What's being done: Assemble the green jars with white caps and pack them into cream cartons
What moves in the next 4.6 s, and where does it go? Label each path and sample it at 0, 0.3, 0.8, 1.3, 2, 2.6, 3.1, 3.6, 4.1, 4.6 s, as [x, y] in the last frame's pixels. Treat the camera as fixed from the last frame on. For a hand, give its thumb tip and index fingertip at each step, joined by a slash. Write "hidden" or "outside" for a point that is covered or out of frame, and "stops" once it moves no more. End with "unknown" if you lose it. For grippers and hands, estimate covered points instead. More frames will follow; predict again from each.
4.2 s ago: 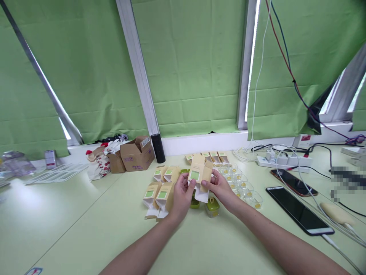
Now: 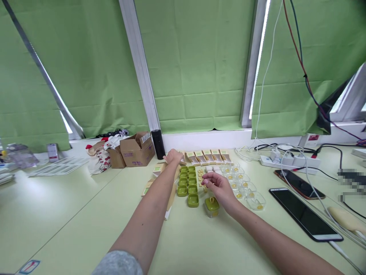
green square jar lid: [212, 204] [212, 204] [212, 204] [213, 204] [200, 180] [202, 179] [201, 181] [202, 181] [200, 183] [196, 180]
clear plastic jar body: [212, 212] [212, 212] [212, 212] [214, 211] [203, 188] [205, 184] [205, 185] [207, 183] [206, 184] [209, 187]
small yellow ring clip: [211, 200] [211, 200] [211, 200] [212, 199] [197, 175] hidden hidden [196, 178] [194, 181] [191, 179]
left hand: [180, 154]/[175, 153] [178, 150]/[175, 153] [202, 184]/[204, 179] [215, 217]/[215, 204] [201, 184]/[196, 178] [195, 182]/[199, 178] [195, 179]/[197, 177] [196, 180]/[197, 177] [196, 181]/[195, 183] [191, 178]/[190, 181]
right hand: [202, 179]/[202, 179] [205, 176]/[205, 175] [211, 174]/[210, 172] [212, 178]/[211, 174] [205, 186]/[202, 183] [209, 179]/[202, 187] [209, 184]/[205, 181] [204, 189]/[208, 175] stops

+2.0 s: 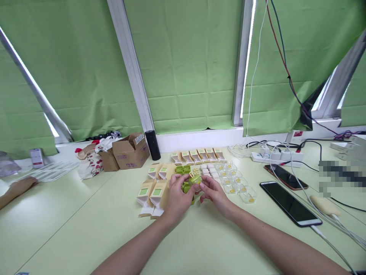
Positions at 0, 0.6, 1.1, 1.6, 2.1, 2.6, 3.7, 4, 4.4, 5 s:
green square jar lid: [195, 178] [197, 178] [196, 179] [197, 179] [195, 181] [192, 179] [183, 177] [183, 177] [183, 177] [186, 180]
clear plastic jar body: [197, 186] [200, 182] [199, 183] [201, 181] [200, 182] [203, 184] [244, 198] [244, 200] [237, 200] [237, 200]
white cap: hidden hidden hidden hidden hidden [197, 179] [188, 176] [189, 176] [189, 176] [191, 181]
small yellow ring clip: [192, 174] hidden hidden [191, 177] [189, 179] [186, 178] [177, 176] [178, 175] [178, 176] hidden
left hand: [196, 182]/[191, 176] [190, 180]/[194, 177] [190, 178]/[192, 176] [191, 179]/[192, 176] [191, 180]/[190, 182] [186, 177]/[185, 180] [181, 172]/[179, 176] [181, 172]/[179, 176] [183, 174]/[181, 178] [187, 180]/[186, 182]
right hand: [200, 184]/[197, 181] [204, 177]/[197, 185] [203, 181]/[199, 179] [198, 186]/[202, 174] [198, 190]/[200, 174] [200, 188]/[200, 173] [242, 199]/[240, 203] [244, 200]/[242, 202] [237, 189]/[230, 179] [199, 182]/[186, 178]

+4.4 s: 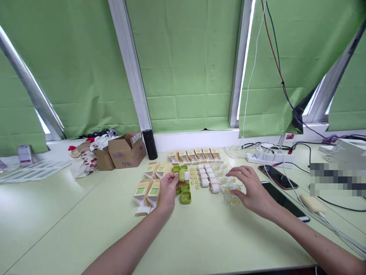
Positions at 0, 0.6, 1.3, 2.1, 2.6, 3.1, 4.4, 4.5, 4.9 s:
green square jar lid: [181, 176] [184, 179] [189, 180] [191, 181] [190, 181] [189, 182] [189, 179] [186, 177] [184, 174]
white cap: [187, 176] [189, 180] [195, 180] [197, 182] [194, 181] [195, 182] [200, 176] [202, 172] [204, 170]
left hand: [181, 173]/[179, 178] [185, 179]/[183, 181] [183, 174]/[180, 178] [193, 183]/[192, 176] [193, 182]/[192, 175] [192, 183]/[194, 176] [191, 178]/[188, 173] [188, 177]/[185, 170] [183, 175]/[181, 168]
right hand: [233, 188]/[226, 178] [197, 182]/[184, 177] [194, 185]/[194, 177] [196, 186]/[196, 175] [196, 186]/[193, 174] [197, 186]/[190, 176] [199, 175]/[199, 173] [204, 171]/[202, 171] [207, 169]/[204, 171]

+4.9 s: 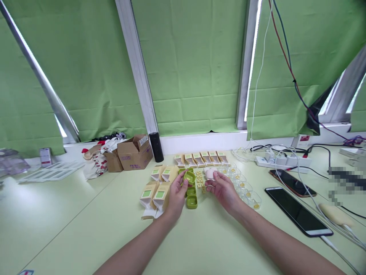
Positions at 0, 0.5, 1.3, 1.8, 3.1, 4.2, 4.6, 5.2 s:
green square jar lid: [190, 177] [190, 177] [190, 177] [190, 178] [193, 180] [202, 185] stops
white cap: [210, 174] [211, 176] [210, 187] [211, 193] [211, 192] hidden hidden hidden
small yellow ring clip: hidden hidden hidden hidden hidden hidden [206, 187] [197, 185]
left hand: [188, 179]/[187, 171] [188, 180]/[187, 170] [188, 180]/[187, 171] [189, 180]/[188, 171] [193, 184]/[190, 173] [202, 190]/[197, 184] [198, 188]/[194, 184] [197, 189]/[195, 184]
right hand: [213, 172]/[211, 174] [208, 178]/[209, 171] [217, 191]/[207, 186] [218, 194]/[212, 192] [205, 189]/[201, 180] [205, 193]/[203, 180] [204, 193]/[203, 180] [202, 194]/[202, 181]

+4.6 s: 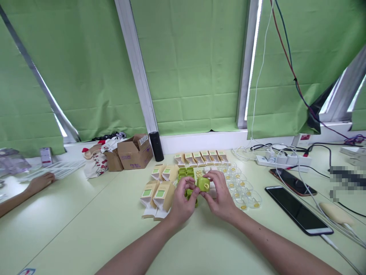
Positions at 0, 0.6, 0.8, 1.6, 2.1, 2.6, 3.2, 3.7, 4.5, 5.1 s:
small yellow ring clip: [206, 186] [197, 184] [196, 185] [195, 187] [195, 188] [195, 188] [198, 186] [200, 184] hidden hidden
left hand: [198, 187]/[194, 183] [197, 188]/[195, 183] [197, 189]/[197, 183] [196, 187]/[196, 189] [196, 188]/[195, 192] [197, 188]/[195, 191] [198, 188]/[196, 180] [199, 189]/[198, 176] [199, 192]/[200, 181] [199, 193]/[202, 183]
right hand: [204, 192]/[204, 179] [202, 193]/[203, 180] [203, 193]/[202, 180] [203, 194]/[200, 181] [201, 196]/[199, 183] [201, 196]/[198, 182] [203, 187]/[201, 172] [205, 189]/[202, 176] [207, 187]/[200, 185] [208, 187]/[201, 188]

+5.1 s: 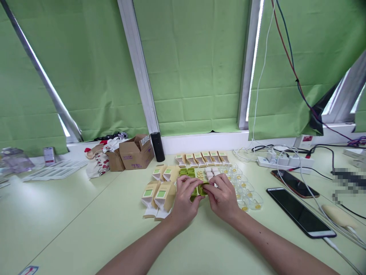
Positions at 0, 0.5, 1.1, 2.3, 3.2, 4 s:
green square jar lid: [202, 189] [202, 189] [202, 189] [201, 187] [192, 177] [192, 177]
left hand: [200, 193]/[203, 184] [200, 193]/[204, 182] [199, 192]/[203, 181] [197, 190]/[202, 180] [192, 183]/[190, 172] [192, 183]/[189, 172]

